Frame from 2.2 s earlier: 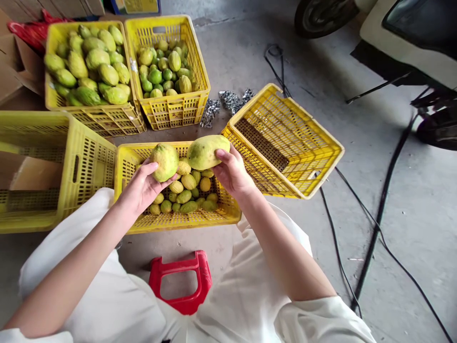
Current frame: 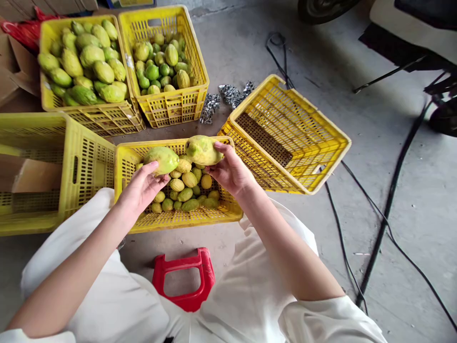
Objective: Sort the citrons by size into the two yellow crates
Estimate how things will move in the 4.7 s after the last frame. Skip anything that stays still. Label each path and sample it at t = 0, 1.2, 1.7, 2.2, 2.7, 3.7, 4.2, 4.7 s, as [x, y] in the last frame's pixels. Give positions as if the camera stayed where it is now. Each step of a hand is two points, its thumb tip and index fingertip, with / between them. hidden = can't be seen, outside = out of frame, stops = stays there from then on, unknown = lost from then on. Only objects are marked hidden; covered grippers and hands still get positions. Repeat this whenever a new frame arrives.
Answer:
green-yellow citron: [162, 160] [161, 159] [160, 159] [164, 159] [165, 163] [169, 165] [173, 163] [173, 169]
large yellowish citron: [204, 150] [204, 146] [204, 143] [205, 147] [197, 151] [195, 158] [198, 162] [196, 162]
left hand: [160, 160]/[155, 158] [154, 157]/[158, 154] [156, 158]/[152, 158] [154, 161]/[157, 153] [161, 160]/[161, 154] [160, 158]/[164, 161] [170, 165]/[165, 164] [170, 168]/[166, 166]
right hand: [211, 141]/[211, 145] [216, 135]/[209, 147] [215, 136]/[209, 142] [207, 140]/[203, 143] [203, 142]/[205, 149] [201, 150]/[202, 154] [192, 157]/[192, 156] [199, 154]/[197, 158]

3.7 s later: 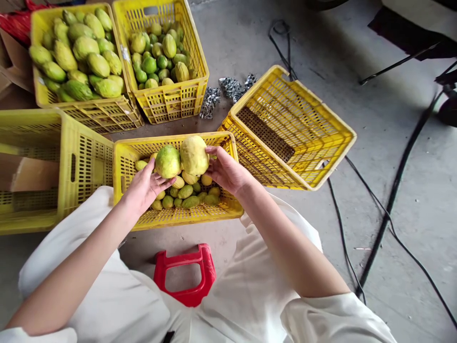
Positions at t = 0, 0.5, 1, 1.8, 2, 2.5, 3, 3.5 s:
large yellowish citron: [194, 155] [197, 159] [195, 160] [195, 159] [194, 159] [193, 165] [203, 153] [194, 156]
left hand: [158, 156]/[162, 158] [168, 163]/[163, 161] [169, 166]/[164, 164] [168, 162]/[164, 163] [169, 162]/[165, 165] [164, 176]/[172, 169] [163, 149]/[158, 151] [165, 152]/[162, 154]
right hand: [200, 147]/[202, 150] [190, 154]/[191, 153] [198, 151]/[196, 155] [195, 151]/[193, 154] [192, 153]/[192, 155] [191, 154]/[190, 160] [209, 143]/[205, 148] [193, 150]/[200, 153]

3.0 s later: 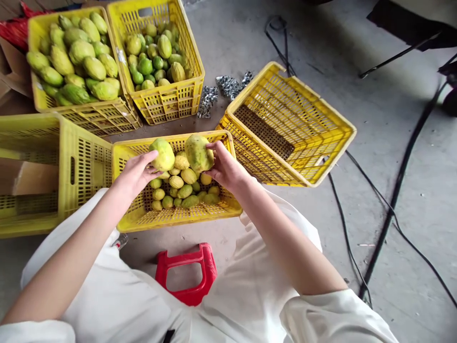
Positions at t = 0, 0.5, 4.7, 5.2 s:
large yellowish citron: [199, 152] [190, 156] [161, 67] [72, 47]
right hand: [205, 142]/[201, 148] [189, 150]/[196, 153] [154, 62]/[158, 65] [75, 71]/[66, 59]

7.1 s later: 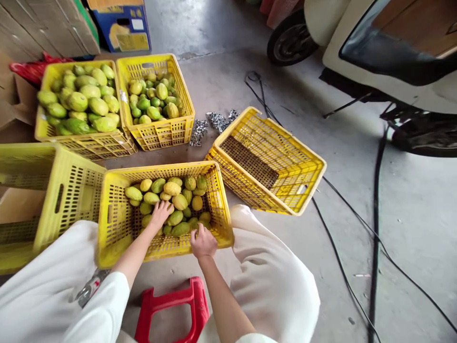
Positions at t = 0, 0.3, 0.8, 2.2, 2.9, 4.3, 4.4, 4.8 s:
ridged yellow citron: hidden [164, 214] [164, 221] [116, 194] [147, 185] [152, 178] [153, 178] [155, 182]
small green citron: hidden hidden hidden [181, 205] [178, 176] [175, 179] [177, 179] [176, 174]
left hand: [165, 214]/[174, 207] [162, 216]/[172, 208] [165, 219]/[157, 218] [105, 187]/[117, 188] [143, 179]/[146, 179] [141, 179]/[142, 174] [142, 180]/[143, 173] [145, 181]/[147, 175]
right hand: [196, 232]/[196, 230] [196, 231]/[196, 232] [197, 232]/[196, 232] [176, 212]/[181, 201] [180, 181]/[188, 167] [174, 175]/[177, 171] [175, 174]/[178, 172] [176, 175]/[182, 170]

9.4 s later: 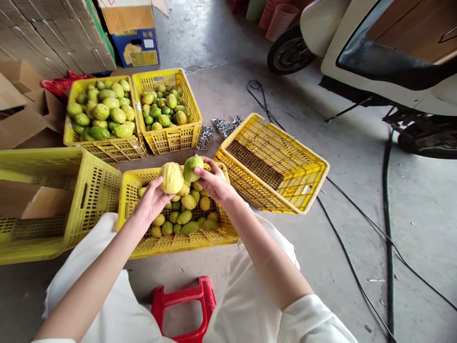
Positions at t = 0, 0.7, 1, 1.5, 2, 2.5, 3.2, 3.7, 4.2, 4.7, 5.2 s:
ridged yellow citron: [171, 178] [173, 176] [171, 175] [167, 175] [164, 171] [160, 172] [161, 174] [161, 175] [171, 184] [159, 180] [154, 182]
small green citron: [193, 169] [192, 165] [193, 164] [194, 166] [199, 161] [200, 160] [198, 162] [200, 167] [195, 169] [194, 172] [194, 173]
left hand: [164, 177]/[164, 169] [167, 176]/[167, 171] [166, 175]/[167, 171] [161, 176]/[160, 168] [155, 174]/[158, 167] [151, 167]/[156, 168] [155, 171]/[154, 169] [158, 173]/[157, 172] [176, 185]/[165, 175] [158, 173]/[156, 174] [148, 173]/[153, 174]
right hand: [194, 168]/[198, 160] [196, 163]/[201, 163] [194, 166]/[201, 160] [191, 170]/[196, 164] [204, 158]/[204, 160] [204, 161]/[205, 158] [204, 162]/[200, 161] [204, 160]/[200, 158] [196, 163]/[198, 163] stops

